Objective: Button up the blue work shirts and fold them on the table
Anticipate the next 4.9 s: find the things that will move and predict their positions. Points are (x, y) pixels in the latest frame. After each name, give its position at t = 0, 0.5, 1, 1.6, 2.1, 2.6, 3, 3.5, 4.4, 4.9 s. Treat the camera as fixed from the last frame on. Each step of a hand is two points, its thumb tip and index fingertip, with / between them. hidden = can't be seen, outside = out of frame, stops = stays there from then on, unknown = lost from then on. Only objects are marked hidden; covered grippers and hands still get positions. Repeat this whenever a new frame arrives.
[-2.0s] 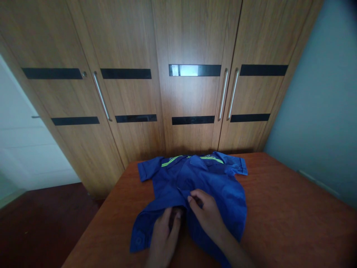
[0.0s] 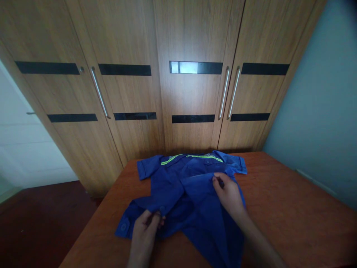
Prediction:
blue work shirt with reflective stripe: (192, 190) (192, 190) (193, 188) (192, 190) (192, 193) (192, 193) (193, 192) (192, 192) (195, 190) (194, 198)
left hand: (163, 210)/(164, 216) (148, 214)/(142, 225) (178, 208)/(183, 201) (177, 206)/(187, 203) (163, 195)/(168, 190) (163, 203)/(169, 197) (192, 196)/(193, 188) (187, 192)/(195, 191) (171, 177)/(174, 178) (170, 214)/(176, 221)
right hand: (214, 178)/(210, 179) (214, 188)/(208, 185) (190, 206)/(183, 204) (187, 205)/(181, 202) (217, 176)/(211, 173) (224, 185)/(214, 178) (199, 189)/(195, 186) (198, 190)/(194, 190) (226, 151)/(217, 149) (225, 203)/(217, 206)

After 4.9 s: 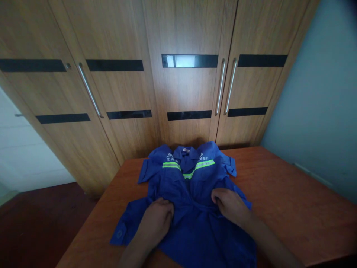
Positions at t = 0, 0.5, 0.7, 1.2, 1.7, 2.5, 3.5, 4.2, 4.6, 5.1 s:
blue work shirt with reflective stripe: (191, 197) (193, 197) (192, 195) (191, 197) (191, 197) (189, 197) (186, 201) (186, 201) (187, 200) (183, 201)
left hand: (166, 215)/(173, 221) (192, 205)/(199, 197) (191, 197)/(193, 188) (186, 197)/(192, 191) (184, 197)/(193, 191) (184, 196)/(193, 191) (154, 207)/(160, 205) (178, 196)/(184, 193) (178, 197)/(181, 194) (175, 198)/(181, 199)
right hand: (222, 201)/(215, 204) (198, 200)/(194, 200) (200, 193)/(194, 190) (198, 196)/(193, 197) (195, 195)/(192, 198) (193, 192)/(190, 194) (220, 193)/(212, 193) (193, 204)/(186, 200) (208, 188)/(201, 184) (186, 198)/(185, 197)

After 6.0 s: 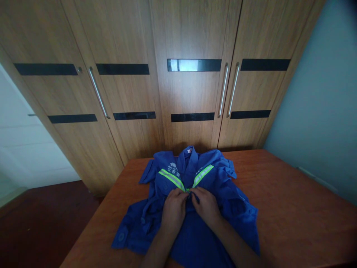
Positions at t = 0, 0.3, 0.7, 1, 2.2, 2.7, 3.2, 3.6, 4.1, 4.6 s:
blue work shirt with reflective stripe: (189, 203) (188, 202) (190, 202) (189, 202) (182, 177) (141, 162) (136, 175) (135, 175) stops
blue work shirt with reflective stripe and white logo: hidden hidden hidden hidden (230, 190) (230, 190) (197, 193) (200, 195) (202, 201) (207, 204)
left hand: (185, 197)/(191, 197) (183, 196)/(190, 195) (148, 181)/(149, 178) (146, 200)/(142, 191) (190, 187)/(177, 166) (136, 164)/(130, 151) (148, 171)/(138, 164) (141, 173)/(133, 162) (152, 181)/(151, 172) (169, 188)/(169, 185)
right hand: (193, 195)/(187, 191) (194, 194)/(188, 191) (234, 167)/(230, 164) (231, 192)/(227, 176) (189, 155)/(181, 152) (199, 171)/(195, 160) (209, 186)/(207, 178) (210, 190)/(209, 180) (213, 199)/(213, 188) (218, 204)/(217, 192)

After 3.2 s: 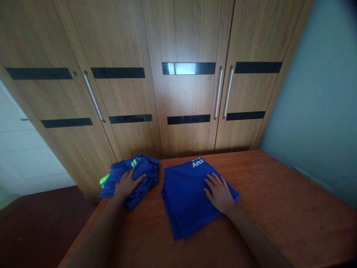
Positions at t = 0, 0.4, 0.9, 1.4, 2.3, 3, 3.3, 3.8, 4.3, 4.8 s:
blue work shirt with reflective stripe and white logo: (194, 196) (197, 197) (199, 204) (205, 207) (206, 204) (202, 205) (192, 200) (207, 205) (208, 204) (207, 191)
left hand: (144, 175)/(135, 167) (137, 176)/(129, 166) (148, 185)/(147, 175) (166, 192)/(166, 189) (182, 202)/(183, 186) (181, 203)/(177, 185) (154, 191)/(152, 177) (155, 195)/(152, 181) (162, 214)/(168, 206) (173, 155)/(169, 141)
right hand: (206, 188)/(205, 180) (207, 192)/(206, 182) (210, 201)/(211, 190) (216, 206)/(215, 194) (191, 196)/(186, 192) (191, 198)/(184, 192) (222, 179)/(216, 175) (274, 188)/(264, 179) (257, 197)/(249, 192) (229, 152)/(229, 140)

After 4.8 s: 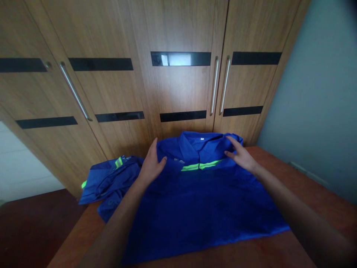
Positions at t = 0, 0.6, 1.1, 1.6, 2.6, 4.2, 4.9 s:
blue work shirt with reflective stripe and white logo: (202, 197) (200, 203) (194, 206) (194, 205) (190, 206) (195, 212) (195, 204)
left hand: (165, 158)/(160, 142) (155, 190)/(157, 178) (143, 178)/(150, 174) (158, 179)/(161, 176) (147, 194)/(150, 190) outside (179, 253)/(193, 223)
right hand: (226, 152)/(226, 139) (219, 187)/(217, 178) (214, 190)/(211, 180) (213, 184)/(214, 175) (224, 181)/(223, 179) (191, 156)/(190, 152) (197, 182)/(192, 174)

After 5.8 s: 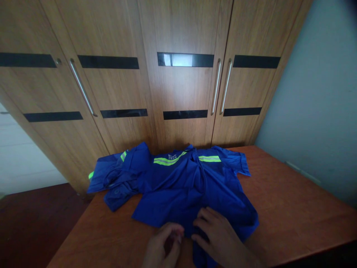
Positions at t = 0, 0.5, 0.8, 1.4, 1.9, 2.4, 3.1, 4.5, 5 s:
right hand: (197, 235)/(193, 231) (198, 236)/(194, 239) (197, 239)/(193, 241) (206, 212)/(203, 218) (204, 214)/(200, 217) (205, 218)/(200, 225) (204, 218)/(202, 232) (212, 208)/(208, 211) (210, 200)/(201, 198)

